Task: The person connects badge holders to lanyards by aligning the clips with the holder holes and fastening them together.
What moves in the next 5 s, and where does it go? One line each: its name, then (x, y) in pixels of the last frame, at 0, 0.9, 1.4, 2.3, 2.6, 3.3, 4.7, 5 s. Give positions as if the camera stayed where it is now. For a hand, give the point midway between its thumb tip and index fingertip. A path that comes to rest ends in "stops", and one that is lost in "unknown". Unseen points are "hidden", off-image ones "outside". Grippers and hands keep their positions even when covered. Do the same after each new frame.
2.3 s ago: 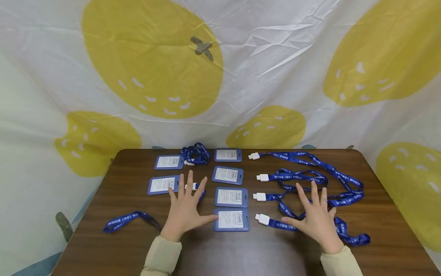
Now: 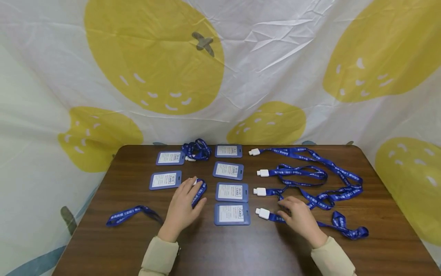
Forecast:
left hand: (202, 187) (202, 189) (202, 189) (204, 192) (209, 195) (218, 200) (221, 211) (221, 211)
right hand: (270, 202) (260, 206) stops

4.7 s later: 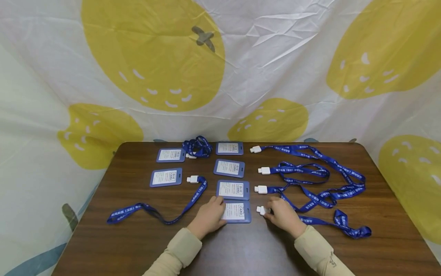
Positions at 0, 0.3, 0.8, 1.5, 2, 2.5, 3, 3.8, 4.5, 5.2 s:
blue lanyard with white clip: (319, 222) (318, 222) (316, 220) (312, 218) (310, 218) (311, 218) (306, 217) stops
right hand: (259, 207) (259, 207) (258, 207) (255, 206) (253, 207) stops

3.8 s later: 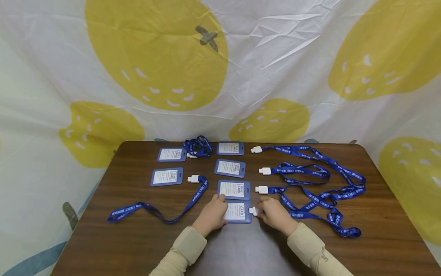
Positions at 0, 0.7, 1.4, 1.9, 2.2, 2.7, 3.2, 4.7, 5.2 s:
blue lanyard with white clip: (312, 216) (312, 216) (312, 216) (312, 216) (312, 217) (312, 217) (281, 214) stops
left hand: (221, 212) (222, 212) (222, 211) (222, 212) (223, 210) (224, 208) (220, 200) stops
right hand: (251, 207) (251, 207) (251, 207) (250, 207) (251, 207) (250, 207) (253, 203) (259, 184) (257, 185)

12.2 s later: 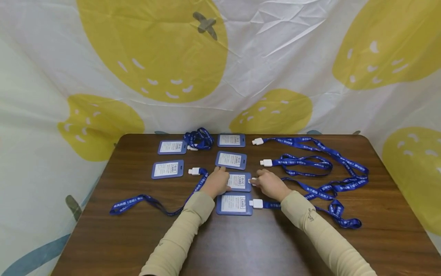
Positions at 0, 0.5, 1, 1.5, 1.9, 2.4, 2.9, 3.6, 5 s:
left hand: (226, 182) (226, 181) (225, 182) (225, 179) (225, 170) (224, 165) (223, 162) (221, 155) (224, 159)
right hand: (248, 180) (248, 179) (248, 179) (250, 176) (255, 173) (260, 164) stops

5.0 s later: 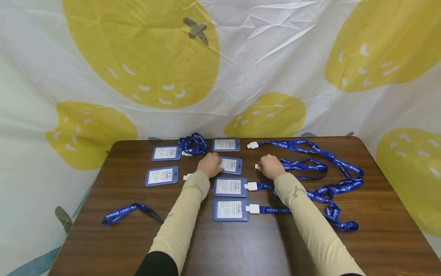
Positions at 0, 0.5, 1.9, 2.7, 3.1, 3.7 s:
blue lanyard with white clip: (298, 166) (298, 166) (295, 166) (291, 166) (290, 167) (288, 166)
right hand: (255, 166) (255, 166) (249, 166) (246, 166) stops

